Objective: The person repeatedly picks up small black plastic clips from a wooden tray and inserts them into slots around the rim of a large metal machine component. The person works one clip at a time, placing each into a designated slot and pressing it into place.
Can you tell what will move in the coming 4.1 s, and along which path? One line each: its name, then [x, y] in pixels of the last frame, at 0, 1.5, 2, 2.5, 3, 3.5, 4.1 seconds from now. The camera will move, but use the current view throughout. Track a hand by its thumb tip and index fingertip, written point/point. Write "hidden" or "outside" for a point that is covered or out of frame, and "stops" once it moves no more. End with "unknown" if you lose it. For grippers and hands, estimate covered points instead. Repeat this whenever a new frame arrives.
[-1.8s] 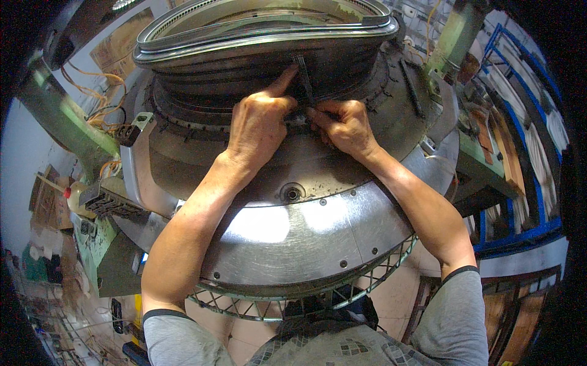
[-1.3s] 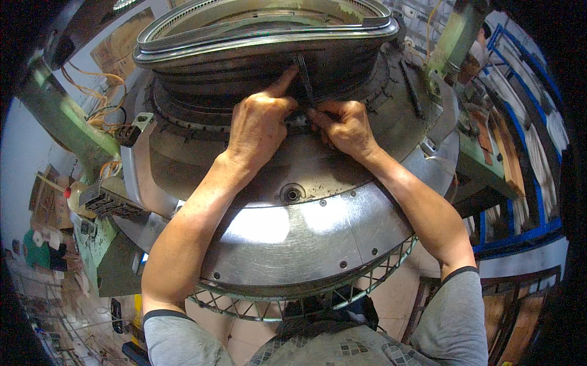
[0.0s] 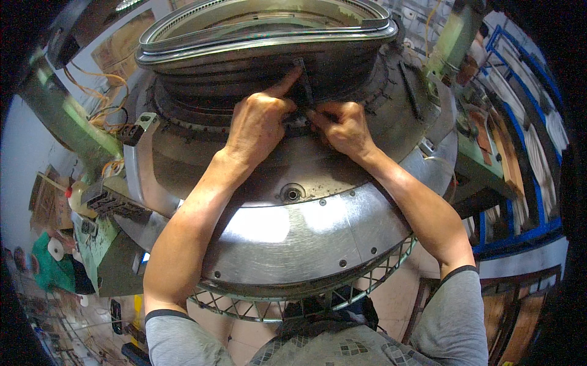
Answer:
left hand: [275, 115]/[291, 109] [276, 113]/[287, 111] [277, 112]/[287, 111] [276, 113]/[286, 111] [277, 110]/[287, 107] [277, 108]/[284, 105] [268, 110]/[274, 108]
right hand: [311, 115]/[312, 115] [312, 114]/[314, 118] [310, 112]/[313, 117] [311, 113]/[313, 113] [312, 112]/[315, 113] [315, 114]/[318, 118] [312, 128]/[316, 127]

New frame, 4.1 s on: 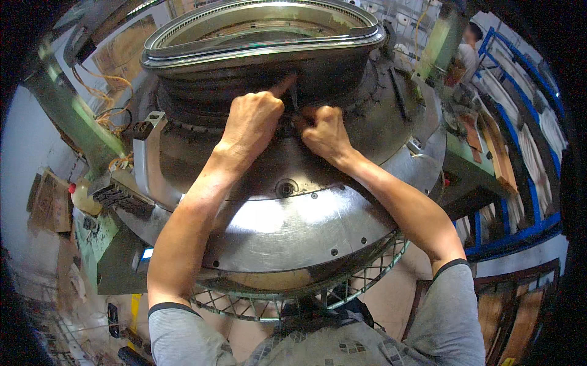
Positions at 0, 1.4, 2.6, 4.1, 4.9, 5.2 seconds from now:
left hand: [264, 113]/[270, 112] [256, 106]/[288, 73] [302, 94]/[300, 87] [294, 116]/[300, 104] [298, 112]/[300, 102] [298, 112]/[301, 102]
right hand: [305, 130]/[309, 129] [288, 105]/[295, 103] [306, 122]/[303, 123] [312, 113]/[309, 113] [313, 112]/[313, 119] [313, 112]/[313, 117]

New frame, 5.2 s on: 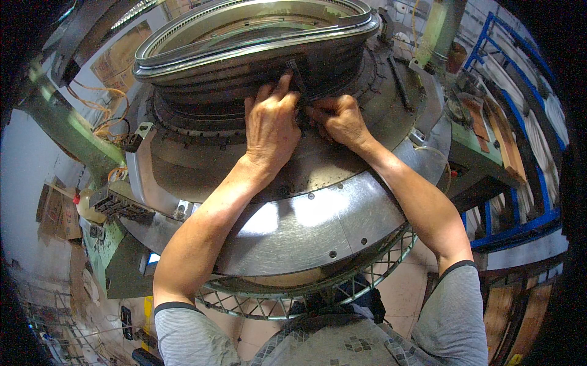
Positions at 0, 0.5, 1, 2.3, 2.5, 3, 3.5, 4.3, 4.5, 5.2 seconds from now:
left hand: [292, 109]/[294, 99] [291, 110]/[294, 99] [291, 110]/[295, 98] [288, 113]/[295, 102] [288, 114]/[293, 104] [289, 113]/[296, 96] [291, 116]/[296, 96] [290, 122]/[293, 105] [290, 121]/[293, 106] [277, 115]/[288, 110]

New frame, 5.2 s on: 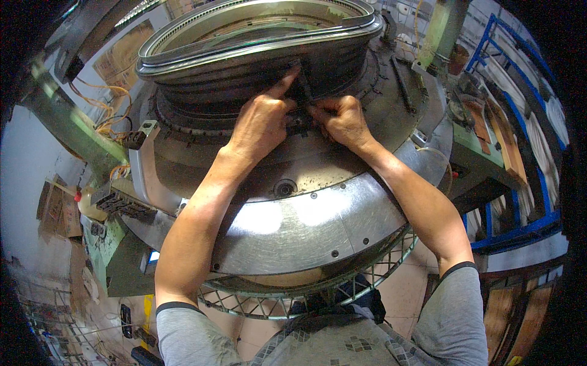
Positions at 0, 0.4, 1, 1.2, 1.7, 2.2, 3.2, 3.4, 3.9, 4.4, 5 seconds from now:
left hand: [280, 115]/[291, 110] [279, 114]/[291, 108] [283, 115]/[292, 109] [283, 115]/[293, 107] [277, 119]/[280, 116] [273, 103]/[275, 99] [284, 49]/[280, 45] outside [280, 7]/outside [305, 84]/[295, 69] [253, 110]/[253, 103]
right hand: [310, 108]/[312, 113] [311, 106]/[313, 112] [312, 108]/[313, 111] [312, 111]/[313, 108] [319, 129]/[320, 128] [294, 84]/[301, 82] [294, 77]/[286, 80] [293, 77]/[283, 76] [282, 91]/[270, 79] [274, 108]/[272, 103] [442, 143]/[445, 141]

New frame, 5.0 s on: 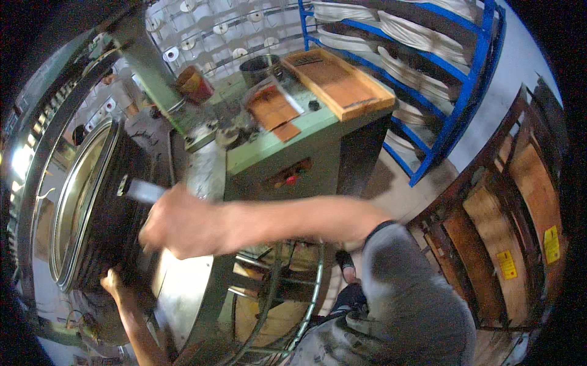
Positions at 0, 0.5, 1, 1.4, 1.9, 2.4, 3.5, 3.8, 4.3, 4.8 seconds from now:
bunch of thin metal needles: hidden [303, 64] [303, 67] [307, 64] [277, 38] [123, 287] [112, 240] stops
left hand: [120, 264]/[119, 257] [120, 261]/[122, 258] [128, 256]/[130, 260] [124, 255]/[126, 255] [121, 273]/[114, 267] [119, 287]/[113, 284] [126, 266]/[117, 256] stops
right hand: [168, 239]/[171, 233] [315, 60]/[314, 57] [313, 68]/[312, 64] [315, 64]/[315, 60] [293, 46]/[289, 41] [144, 282]/[138, 279] [134, 254]/[135, 253] [128, 254]/[134, 255] [134, 253]/[134, 250] [133, 253]/[133, 251]

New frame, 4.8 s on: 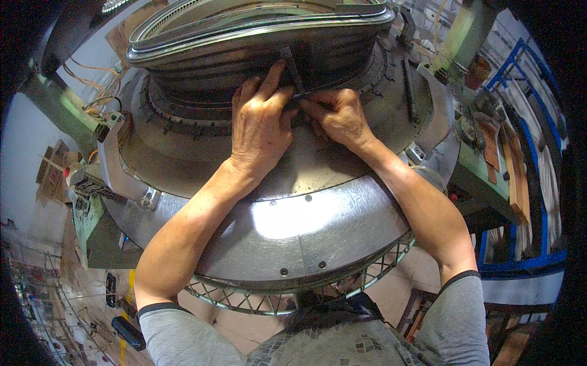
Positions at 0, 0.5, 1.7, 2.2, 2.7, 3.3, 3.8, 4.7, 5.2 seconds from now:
bunch of thin metal needles: [292, 70] [293, 69] [293, 71] [292, 70] [294, 70] [273, 84] [291, 72] stops
left hand: [288, 110]/[289, 91] [287, 113]/[292, 95] [287, 114]/[293, 96] [289, 114]/[292, 95] [287, 116]/[292, 98] [282, 92]/[275, 78] [273, 86]/[272, 77] [267, 101]/[279, 95] [269, 106]/[280, 99]
right hand: [306, 108]/[303, 106] [305, 107]/[304, 107] [305, 108]/[304, 107] [306, 108]/[305, 106] [305, 107]/[306, 106] [292, 123]/[291, 127] [303, 110]/[302, 107] [306, 108]/[302, 104] [309, 109]/[303, 102]

